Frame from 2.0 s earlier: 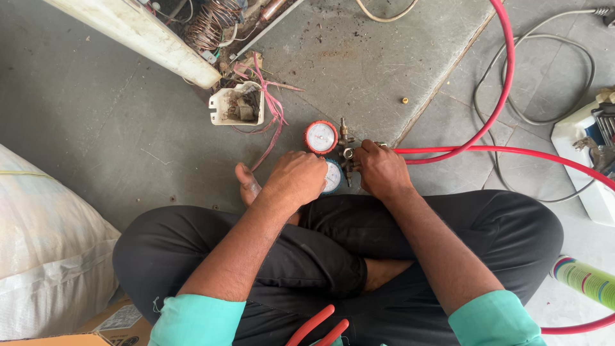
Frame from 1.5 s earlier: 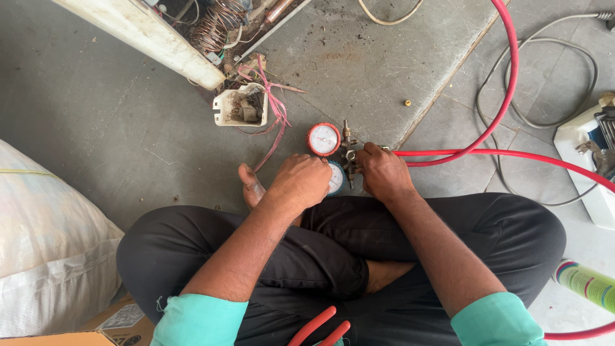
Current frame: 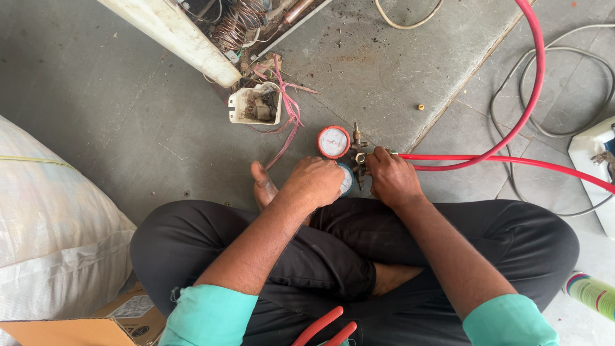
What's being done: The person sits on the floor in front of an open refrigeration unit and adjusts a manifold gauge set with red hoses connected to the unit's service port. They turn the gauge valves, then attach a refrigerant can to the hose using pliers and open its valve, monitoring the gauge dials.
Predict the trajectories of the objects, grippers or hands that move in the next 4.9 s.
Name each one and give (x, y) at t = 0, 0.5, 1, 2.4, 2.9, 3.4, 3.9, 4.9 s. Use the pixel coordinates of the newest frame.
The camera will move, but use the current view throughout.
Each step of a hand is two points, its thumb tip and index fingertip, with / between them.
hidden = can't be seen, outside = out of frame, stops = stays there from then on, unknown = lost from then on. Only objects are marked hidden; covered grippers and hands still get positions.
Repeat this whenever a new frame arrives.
left hand: (333, 191)/(327, 187) (333, 195)/(325, 186) (333, 180)/(324, 176) (317, 147)/(343, 121) (318, 148)/(342, 120) (315, 154)/(340, 121) (314, 175)/(324, 141) (321, 177)/(330, 141)
right hand: (378, 177)/(372, 165) (376, 172)/(373, 165) (372, 170)/(371, 166) (375, 166)/(372, 160) (375, 167)/(372, 160) (367, 173)/(365, 163) (368, 170)/(364, 163) (362, 151)/(362, 147)

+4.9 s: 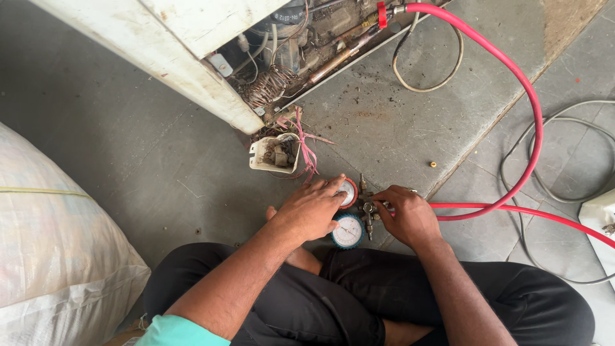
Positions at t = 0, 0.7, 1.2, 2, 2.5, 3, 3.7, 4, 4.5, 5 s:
left hand: (334, 228)/(344, 193) (335, 223)/(342, 194) (337, 225)/(341, 194) (336, 220)/(343, 194) (336, 219)/(343, 195) (336, 215)/(344, 194) (339, 209)/(343, 193) stops
right hand: (376, 205)/(376, 200) (354, 104)/(327, 63) (354, 108)/(326, 64) (357, 111)/(326, 65) (359, 112)/(327, 66) (359, 111)/(326, 65) (338, 75)/(339, 71) (336, 54)/(331, 75) stops

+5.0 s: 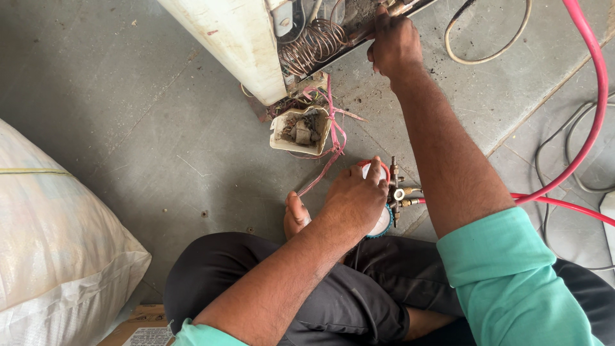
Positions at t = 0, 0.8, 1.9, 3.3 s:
right hand: (382, 7)/(367, 40) (383, 8)/(369, 39) (379, 5)/(369, 41) (409, 23)/outside

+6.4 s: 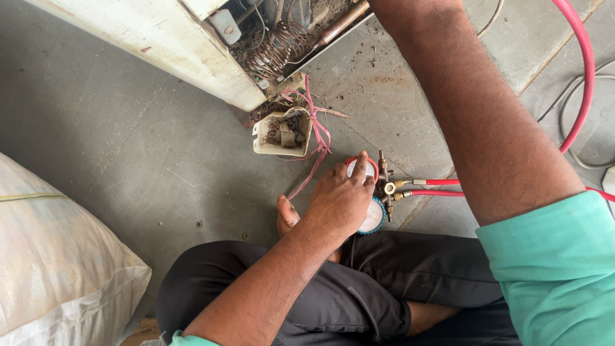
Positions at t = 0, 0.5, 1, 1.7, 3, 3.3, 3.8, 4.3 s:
left hand: (358, 205)/(363, 180) (358, 208)/(365, 177) (356, 202)/(364, 178) (360, 213)/(374, 168) (353, 204)/(368, 164) stops

